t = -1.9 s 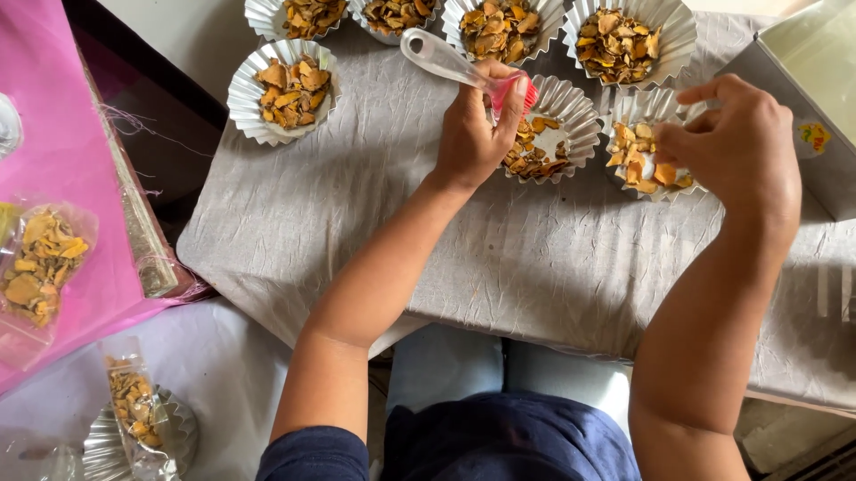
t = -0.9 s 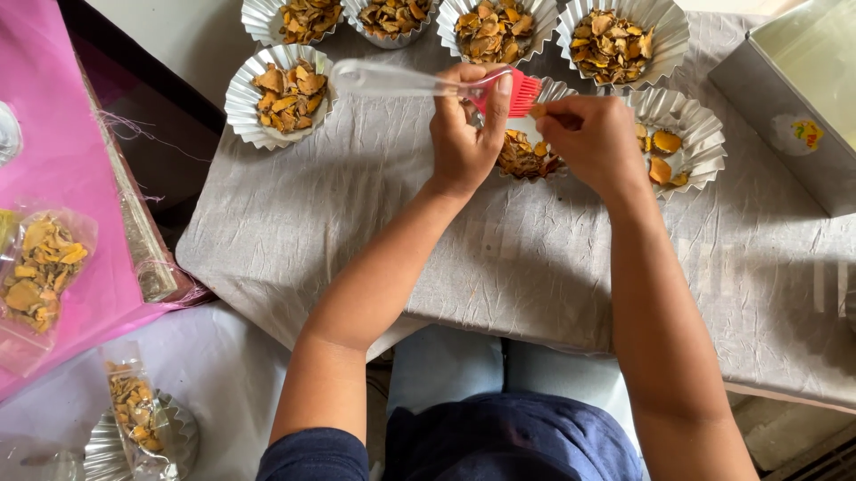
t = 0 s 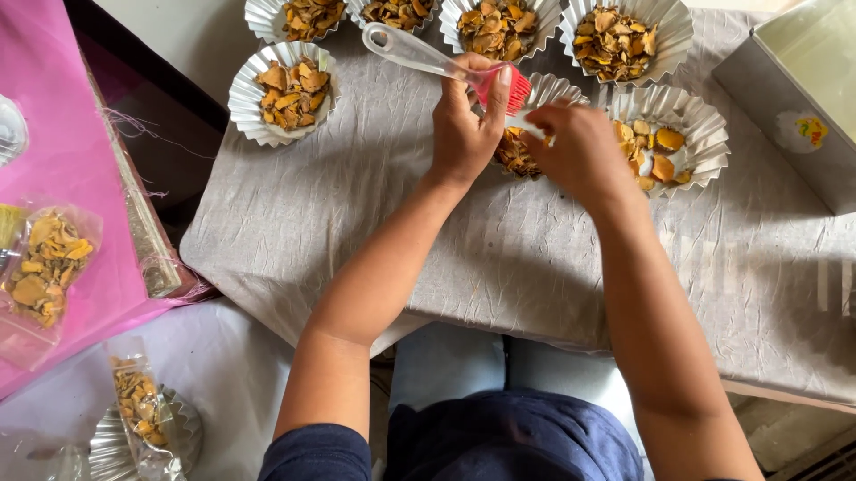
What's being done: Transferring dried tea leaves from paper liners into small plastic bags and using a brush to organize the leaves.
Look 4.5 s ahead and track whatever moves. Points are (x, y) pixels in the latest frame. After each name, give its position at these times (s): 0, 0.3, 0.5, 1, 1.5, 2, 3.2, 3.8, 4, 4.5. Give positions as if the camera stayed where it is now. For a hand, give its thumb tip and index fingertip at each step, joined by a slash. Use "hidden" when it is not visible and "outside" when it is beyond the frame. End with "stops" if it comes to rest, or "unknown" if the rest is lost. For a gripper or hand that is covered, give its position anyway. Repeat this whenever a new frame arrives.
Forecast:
red silicone brush with clear handle: (449, 67) (454, 68) (456, 68) (455, 70) (459, 72) (484, 74) (439, 59) (467, 61) stops
left hand: (506, 81)/(494, 68) (507, 84)/(498, 70) (509, 83)/(499, 70) (512, 84)/(499, 73) (520, 90)/(512, 84) (537, 107)/(527, 98) (502, 76)/(487, 66) (517, 88)/(505, 76) stops
right hand: (524, 139)/(525, 119) (514, 157)/(522, 156) (524, 151)/(522, 152) (523, 148)/(524, 141) (533, 122)/(545, 112) (580, 87)/(596, 80) (525, 129)/(518, 122) (658, 136)/(659, 149) (602, 113)/(619, 125) (523, 156)/(528, 146)

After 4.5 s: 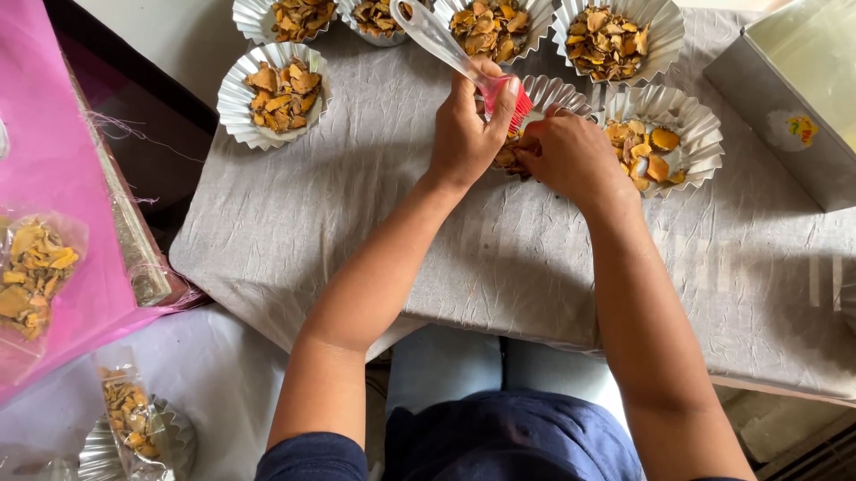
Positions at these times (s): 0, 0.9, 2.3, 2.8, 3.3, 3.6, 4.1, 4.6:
red silicone brush with clear handle: (464, 63) (458, 60) (440, 77) (468, 66) (464, 64) (433, 79) (454, 65) (448, 64)
right hand: (518, 155)/(523, 145) (558, 109)/(558, 100) (534, 117)/(539, 112) (612, 104)/(633, 114) (526, 157)/(527, 160) (538, 117)/(539, 105) (620, 102)/(621, 89) (508, 160)/(517, 129)

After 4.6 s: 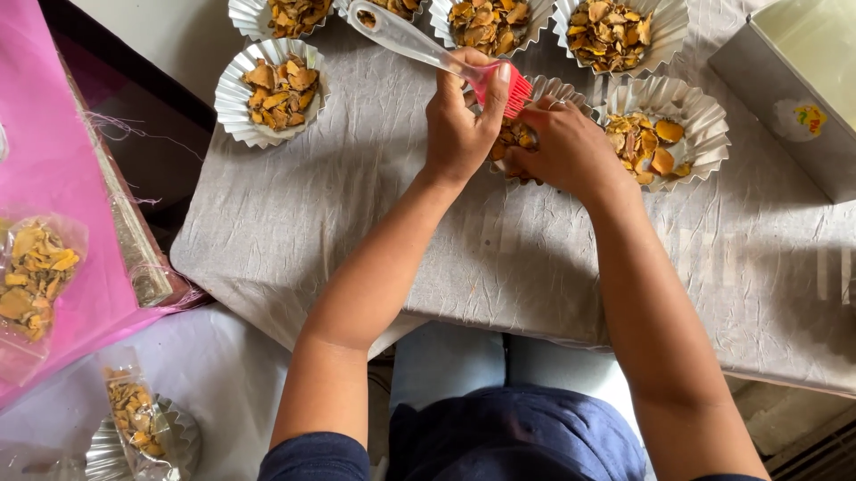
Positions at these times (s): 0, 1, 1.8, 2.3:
right hand: (507, 156)/(517, 124) (578, 87)/(580, 76) (516, 149)/(510, 127) (540, 109)/(531, 105)

